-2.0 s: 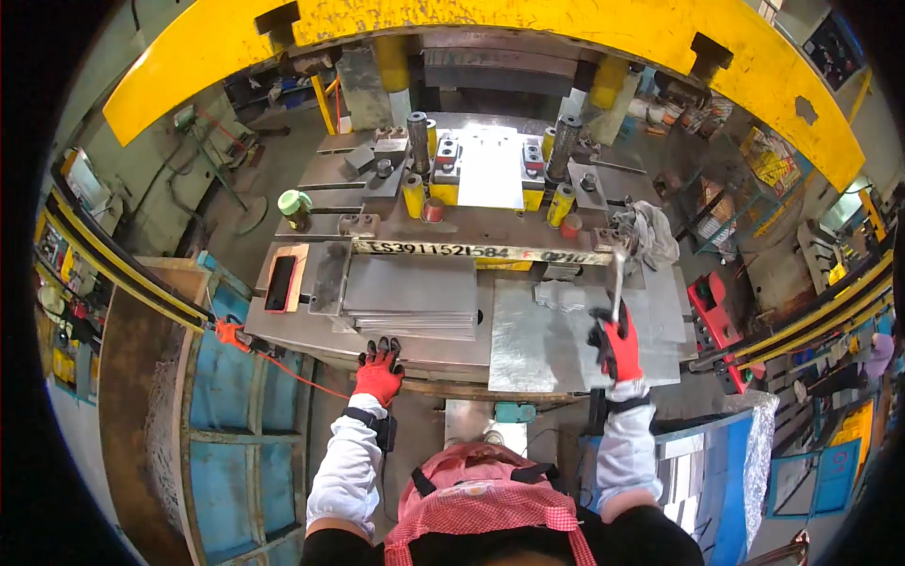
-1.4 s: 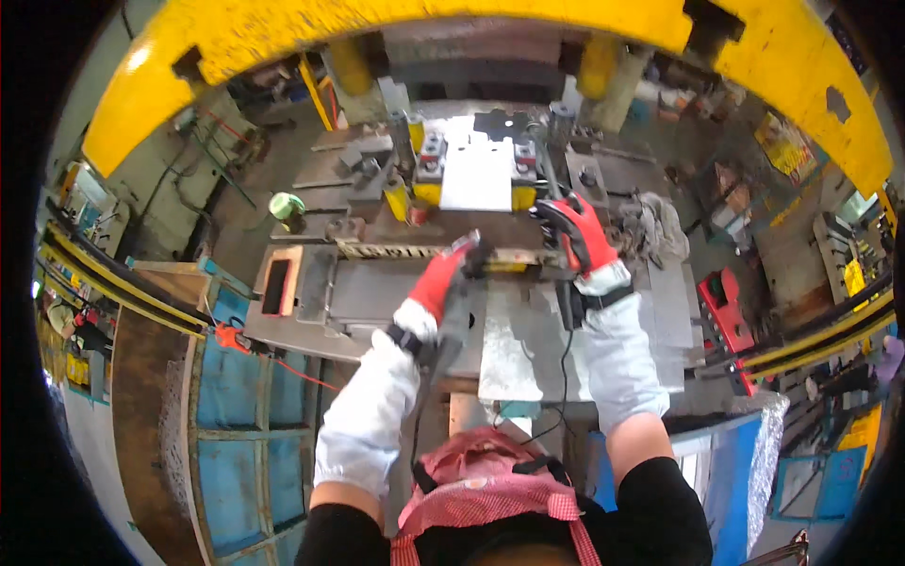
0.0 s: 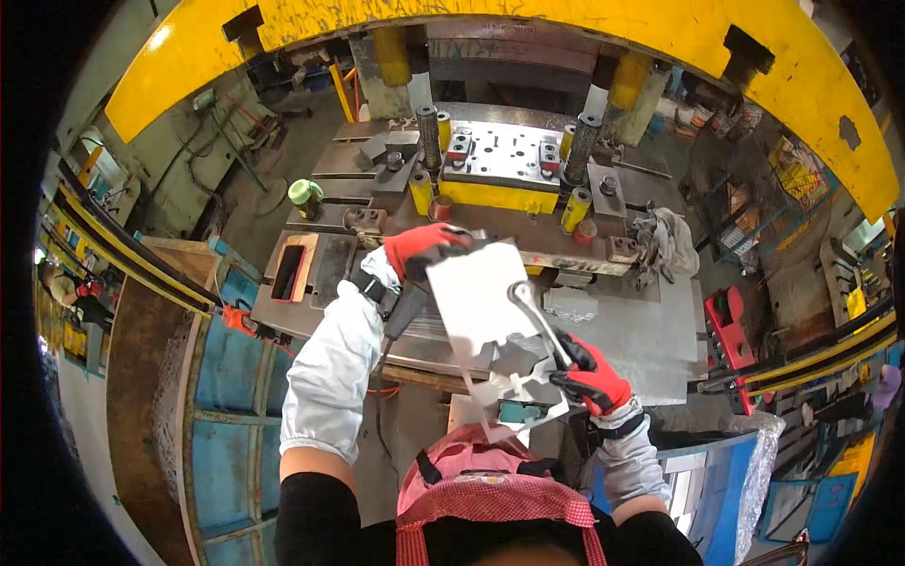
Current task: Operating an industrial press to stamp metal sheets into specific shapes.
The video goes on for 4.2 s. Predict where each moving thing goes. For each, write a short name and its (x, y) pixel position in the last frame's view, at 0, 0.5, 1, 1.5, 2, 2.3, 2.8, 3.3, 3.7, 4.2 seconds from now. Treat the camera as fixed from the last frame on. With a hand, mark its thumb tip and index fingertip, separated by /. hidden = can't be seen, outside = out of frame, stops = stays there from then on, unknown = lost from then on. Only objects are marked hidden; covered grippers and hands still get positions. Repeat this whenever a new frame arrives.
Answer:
metal pickup wand: (543, 325) (545, 193) (603, 239) (643, 362) (640, 359) (645, 360) (644, 359) (647, 362) (646, 362) (601, 261)
rectangular steel sheet: (498, 337) (511, 189) (508, 191) (511, 188) (504, 184) (512, 184) (508, 186) (522, 187) (517, 190) (513, 192)
left hand: (463, 247)/(481, 251) (488, 237)/(516, 241) (487, 230)/(510, 229) (495, 225)/(515, 224) (500, 223)/(519, 225) (516, 232)/(523, 233) (518, 238)/(519, 228) (527, 240)/(530, 232) (497, 224)/(517, 224) (491, 239)/(514, 243)
right hand: (562, 374)/(556, 333) (549, 212)/(544, 208) (583, 267)/(592, 247) (625, 371)/(628, 367) (629, 369)/(630, 368) (629, 366)/(628, 370) (627, 370)/(632, 363) (628, 371)/(633, 364) (626, 371)/(632, 363) (584, 303)/(596, 277)

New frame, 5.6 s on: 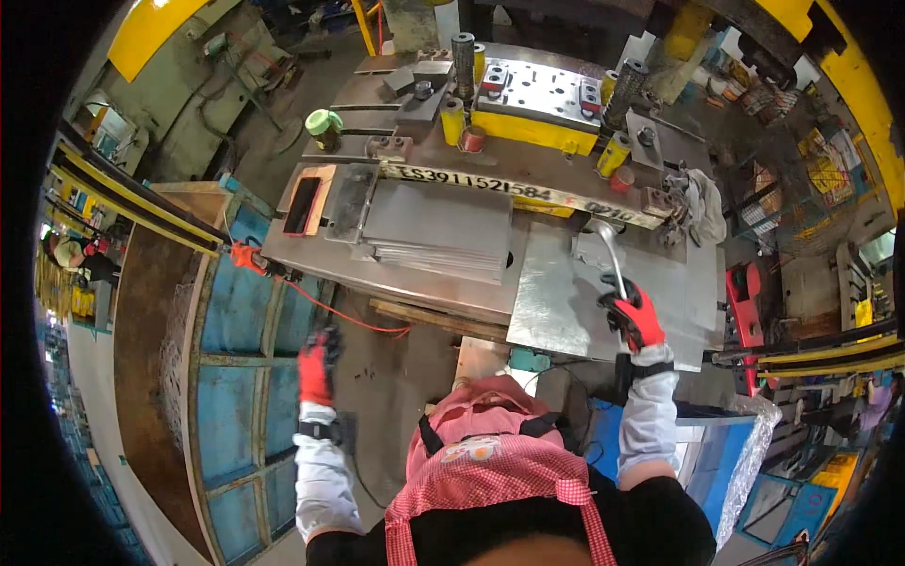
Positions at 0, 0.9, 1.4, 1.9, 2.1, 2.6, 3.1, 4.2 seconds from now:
metal pickup wand: (615, 265) (546, 259) (583, 236) (574, 207) (573, 203) (656, 306) stops
rectangular steel sheet: (436, 219) (435, 223) (543, 133) (541, 117) (539, 118) (539, 121) (536, 121) hidden
left hand: (317, 343)/(325, 333) (439, 254)/(448, 245) (513, 136)/(518, 140) (512, 155)/(525, 159) (509, 153)/(521, 154) stops
right hand: (610, 298)/(604, 279) (575, 299)/(562, 274) (592, 283)/(581, 258) (588, 250)/(577, 230) (580, 247)/(572, 231) (636, 312)/(642, 303) stops

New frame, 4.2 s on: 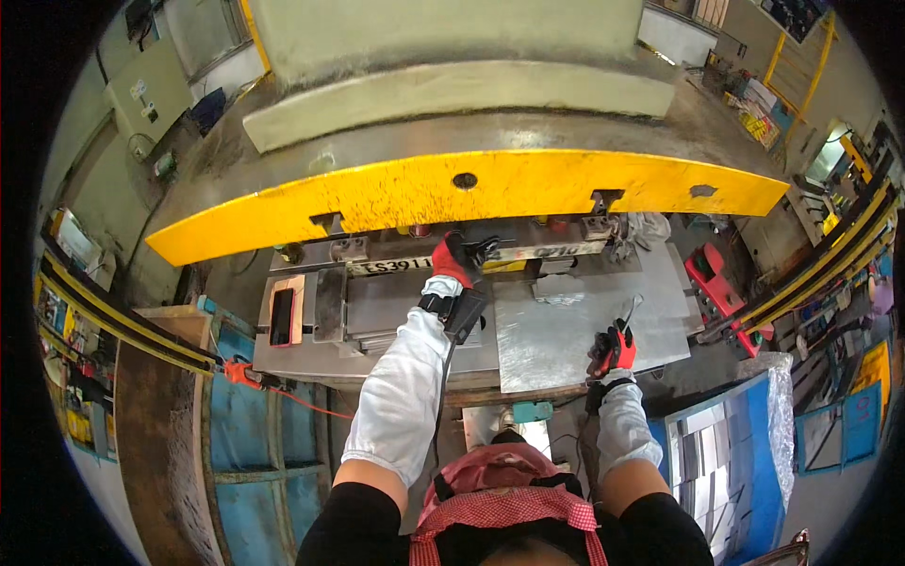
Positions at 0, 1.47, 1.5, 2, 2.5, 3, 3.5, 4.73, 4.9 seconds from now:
metal pickup wand: (629, 316) (495, 180) (504, 163) (588, 305) (604, 313) (620, 313) stops
rectangular steel sheet: hidden (471, 195) (477, 195) (470, 198) (459, 179) (471, 174) stops
small stamped metal part: hidden (479, 171) (479, 171) (555, 281) stops
left hand: (455, 226)/(465, 223) (456, 229)/(466, 233) (456, 230)/(466, 234) (449, 238)/(457, 231) (445, 203)/(454, 208) (420, 285)/(427, 275) (402, 390)/(389, 364) stops
right hand: (614, 330)/(618, 322) (500, 181)/(500, 187) (503, 181)/(500, 183) (599, 331)/(590, 318) (604, 339)/(598, 325) (608, 337)/(608, 325) stops

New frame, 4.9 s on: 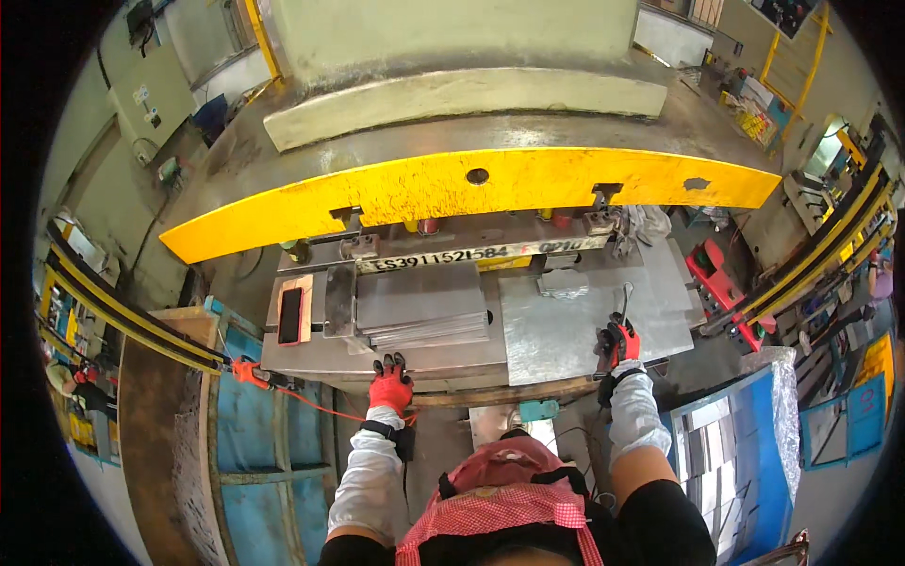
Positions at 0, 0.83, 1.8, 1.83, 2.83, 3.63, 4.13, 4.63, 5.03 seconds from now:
metal pickup wand: (625, 304) (625, 304) (543, 206) (565, 224) (520, 320) (510, 184) (580, 235) (635, 311) (638, 313)
rectangular steel sheet: (479, 174) (479, 174) (436, 190) (446, 186) (473, 335) (477, 194) stops
small stamped metal part: hidden hidden (494, 177) (517, 190) (563, 283) stops
left hand: (412, 382)/(399, 360) (409, 383)/(398, 360) (451, 213)/(465, 207) (442, 215)/(456, 209) (422, 297)/(435, 284) (470, 226)/(495, 222) stops
right hand: (614, 325)/(615, 314) (612, 327)/(613, 316) (565, 241)/(555, 226) (575, 264)/(563, 244) (559, 351)/(541, 311) (513, 207)/(507, 204) (567, 265)/(571, 244) (622, 322)/(622, 318) (623, 324)/(627, 316)

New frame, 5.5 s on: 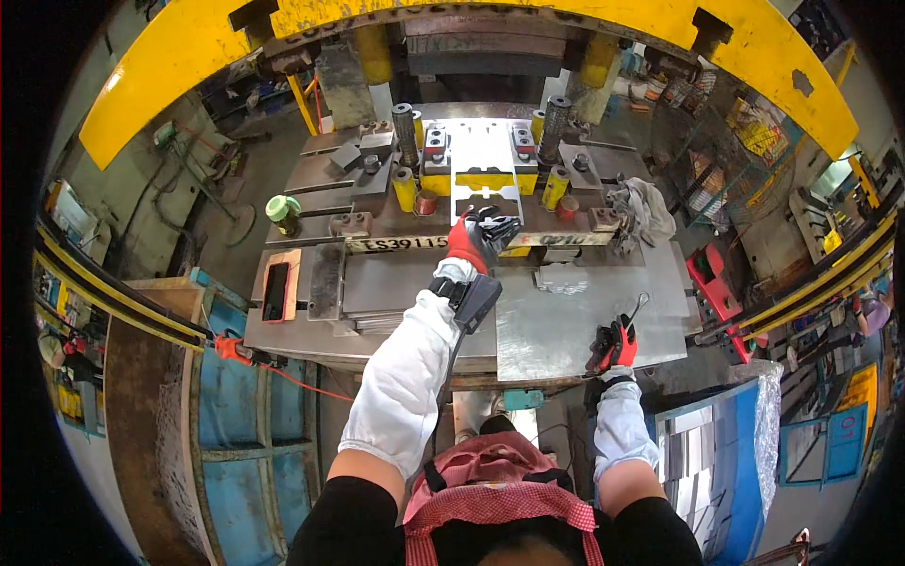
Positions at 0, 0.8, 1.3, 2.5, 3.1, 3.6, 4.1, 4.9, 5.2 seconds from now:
metal pickup wand: (635, 313) (635, 313) (632, 307) (596, 294) (512, 270) (482, 245) (552, 271) (550, 232) (617, 307)
rectangular steel sheet: (484, 173) (485, 189) (483, 181) (138, 460) hidden hidden hidden hidden hidden
rectangular steel sheet: (392, 282) (392, 282) (392, 282) (392, 282) (392, 282) (413, 274) (491, 195) (486, 172) (486, 170)
left hand: (471, 205)/(494, 206) (471, 209)/(494, 206) (467, 229)/(491, 224) (197, 450)/(199, 441) (388, 417)/(393, 406) (412, 296)/(428, 288) (456, 213)/(466, 209) (468, 208)/(483, 205) (470, 205)/(485, 202)
right hand: (618, 324)/(624, 316) (617, 324)/(622, 316) (616, 321)/(624, 310) (606, 317)/(597, 312) (535, 298)/(524, 285) (510, 274)/(503, 264) (577, 314)/(562, 290) (567, 269)/(557, 259) (600, 324)/(607, 309)

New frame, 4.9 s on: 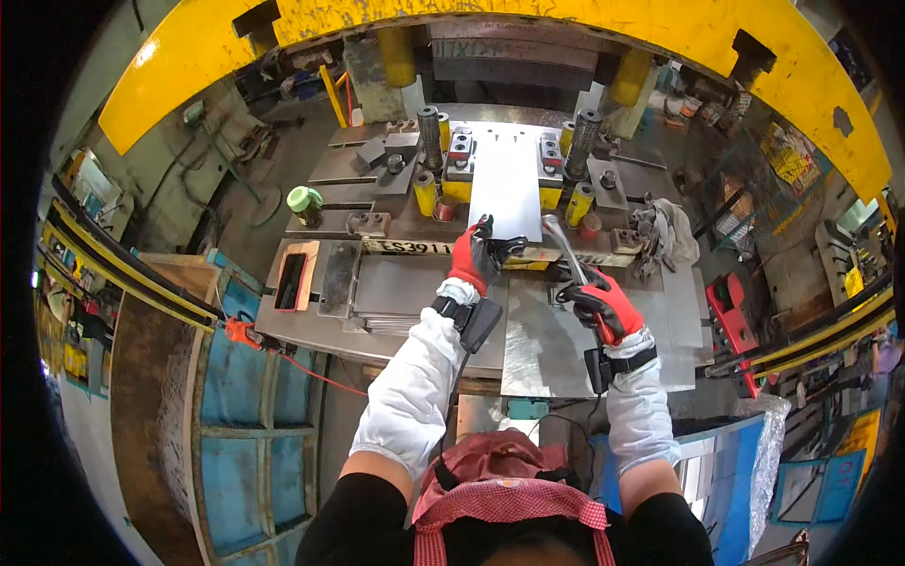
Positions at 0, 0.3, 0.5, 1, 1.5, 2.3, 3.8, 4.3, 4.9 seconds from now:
metal pickup wand: (568, 252) (630, 331) (637, 337) (637, 337) (635, 336) (633, 336) (617, 312) (606, 327) (633, 350)
rectangular steel sheet: (505, 187) (510, 184) (508, 183) (509, 182) (509, 182) (506, 183) (501, 191) (494, 164) (506, 163)
small stamped metal part: hidden hidden hidden hidden hidden hidden (587, 282) (575, 296) (575, 296)
left hand: (487, 219)/(503, 217) (489, 216)/(505, 214) (488, 216)/(504, 214) (487, 212)/(503, 211) (485, 213)/(502, 211) (485, 214)/(498, 212) (480, 226)/(490, 223) (485, 198)/(483, 198) (388, 361)/(385, 343)
right hand: (582, 292)/(573, 280) (611, 347)/(619, 332) (617, 353)/(625, 340) (617, 353)/(624, 342) (617, 352)/(623, 341) (615, 352)/(622, 339) (617, 341)/(610, 325) (597, 356)/(587, 343) (619, 369)/(617, 357)

